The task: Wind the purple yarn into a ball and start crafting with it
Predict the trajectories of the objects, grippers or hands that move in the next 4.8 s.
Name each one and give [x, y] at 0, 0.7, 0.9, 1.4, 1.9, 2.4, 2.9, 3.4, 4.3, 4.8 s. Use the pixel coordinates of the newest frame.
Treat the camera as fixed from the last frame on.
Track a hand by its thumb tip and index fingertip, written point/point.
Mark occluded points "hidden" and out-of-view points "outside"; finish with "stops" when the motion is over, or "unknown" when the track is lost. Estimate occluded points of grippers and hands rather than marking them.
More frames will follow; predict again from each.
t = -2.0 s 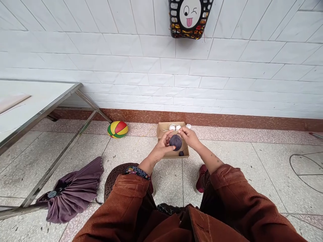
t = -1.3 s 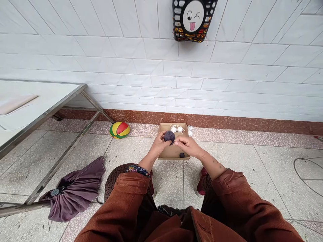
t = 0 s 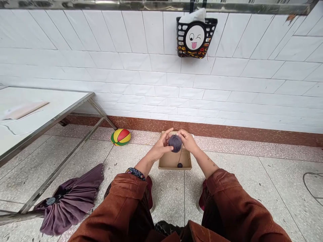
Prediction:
large purple yarn ball: [175, 143] [174, 144] [177, 144] [168, 135] [179, 144] [167, 133] [181, 147] [167, 135] [170, 137] [177, 146]
left hand: [174, 147]/[173, 129] [174, 149]/[174, 132] [177, 148]/[177, 131] [169, 135]/[166, 126] [178, 149]/[180, 131] [167, 134]/[163, 126] [180, 152]/[182, 135] [169, 136]/[168, 133] [170, 139]/[172, 131] [176, 149]/[178, 133]
right hand: [176, 133]/[177, 138] [176, 132]/[176, 136] [179, 131]/[179, 136] [170, 147]/[172, 151] [180, 132]/[180, 136] [170, 150]/[173, 154] [181, 132]/[181, 136] [171, 147]/[173, 152] [176, 142]/[177, 146] [178, 136]/[178, 140]

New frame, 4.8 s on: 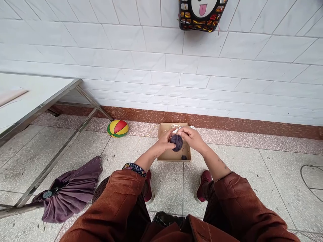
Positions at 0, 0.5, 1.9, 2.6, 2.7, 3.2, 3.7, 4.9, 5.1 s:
large purple yarn ball: [177, 143] [169, 132] [170, 134] [175, 138] [173, 135] [168, 132] [178, 140] [175, 135] [169, 130]
left hand: [176, 146]/[178, 128] [168, 134]/[171, 125] [173, 137]/[172, 127] [173, 140]/[178, 128] [171, 137]/[175, 127] [172, 133]/[169, 126] [176, 141]/[181, 129] [173, 138]/[176, 125] [169, 133]/[169, 123]
right hand: [178, 132]/[178, 136] [175, 139]/[177, 143] [175, 138]/[175, 142] [180, 132]/[182, 136] [179, 133]/[181, 138] [175, 137]/[175, 140] [180, 129]/[183, 133] [179, 132]/[180, 136] [176, 138]/[177, 141]

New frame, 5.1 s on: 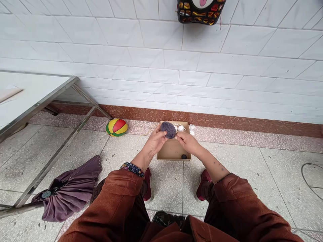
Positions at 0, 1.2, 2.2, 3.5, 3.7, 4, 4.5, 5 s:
large purple yarn ball: [168, 130] [169, 132] [168, 129] [166, 129] [169, 134] [178, 141] [170, 133] [170, 135]
left hand: [168, 132]/[168, 122] [173, 136]/[167, 123] [168, 131]/[167, 123] [167, 129]/[165, 125] [173, 135]/[171, 126] [177, 143]/[179, 129] [167, 134]/[170, 125] [174, 137]/[169, 126]
right hand: [175, 138]/[176, 141] [174, 140]/[174, 143] [174, 139]/[176, 142] [174, 139]/[175, 142] [177, 133]/[177, 137] [180, 128]/[182, 132] [178, 134]/[178, 137] [174, 137]/[174, 141]

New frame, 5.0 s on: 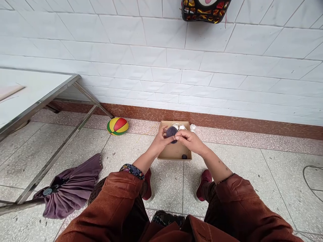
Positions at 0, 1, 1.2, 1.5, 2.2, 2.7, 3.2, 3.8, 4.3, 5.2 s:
large purple yarn ball: [172, 134] [171, 134] [177, 141] [178, 144] [174, 136] [175, 135] [171, 133] [168, 131] [177, 144] [174, 140]
left hand: [176, 137]/[170, 125] [175, 139]/[173, 128] [177, 146]/[180, 132] [175, 146]/[181, 130] [177, 139]/[176, 129] [174, 139]/[178, 127] unknown
right hand: [175, 138]/[176, 141] [175, 137]/[177, 140] [178, 133]/[181, 135] [180, 130]/[183, 134] [177, 137]/[178, 141] [180, 134]/[181, 137] [178, 136]/[178, 139] [174, 142]/[176, 145] [179, 132]/[180, 135] [178, 133]/[178, 135]

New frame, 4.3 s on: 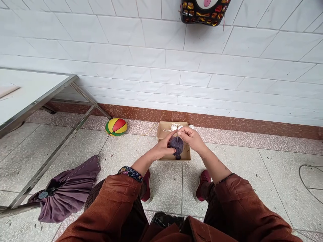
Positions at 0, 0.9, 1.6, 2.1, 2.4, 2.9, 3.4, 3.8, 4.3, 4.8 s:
large purple yarn ball: [176, 145] [173, 141] [166, 133] [177, 144] [168, 133] [174, 143] [168, 135] [169, 132] [175, 141] [170, 134]
left hand: [176, 151]/[179, 131] [175, 146]/[176, 131] [169, 133]/[167, 128] [178, 148]/[180, 131] [170, 137]/[170, 128] [175, 147]/[177, 133] [166, 138]/[171, 126] [168, 135]/[168, 128] [177, 144]/[177, 134] [169, 138]/[170, 130]
right hand: [178, 132]/[179, 136] [177, 134]/[177, 136] [172, 146]/[171, 149] [179, 132]/[180, 135] [175, 139]/[176, 143] [178, 132]/[178, 136] [176, 137]/[175, 140] [173, 141]/[172, 143] [178, 133]/[178, 137] [176, 137]/[176, 140]

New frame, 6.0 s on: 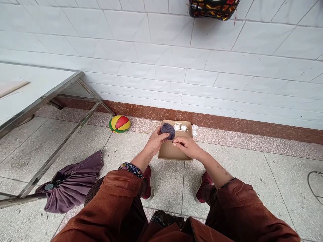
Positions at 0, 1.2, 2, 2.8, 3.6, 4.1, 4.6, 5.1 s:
large purple yarn ball: [168, 132] [169, 132] [172, 134] [182, 146] [173, 138] [177, 137] [171, 138] [175, 141]
left hand: [170, 134]/[169, 128] [173, 135]/[171, 128] [171, 138]/[173, 126] [180, 150]/[184, 131] [176, 144]/[176, 130] [176, 141]/[179, 128] [174, 142]/[174, 131] [173, 144]/[178, 128]
right hand: [174, 143]/[174, 147] [176, 143]/[176, 147] [179, 136]/[179, 139] [183, 131]/[185, 136] [180, 135]/[179, 139] [182, 135]/[182, 139] [180, 135]/[177, 140] [182, 133]/[181, 137]

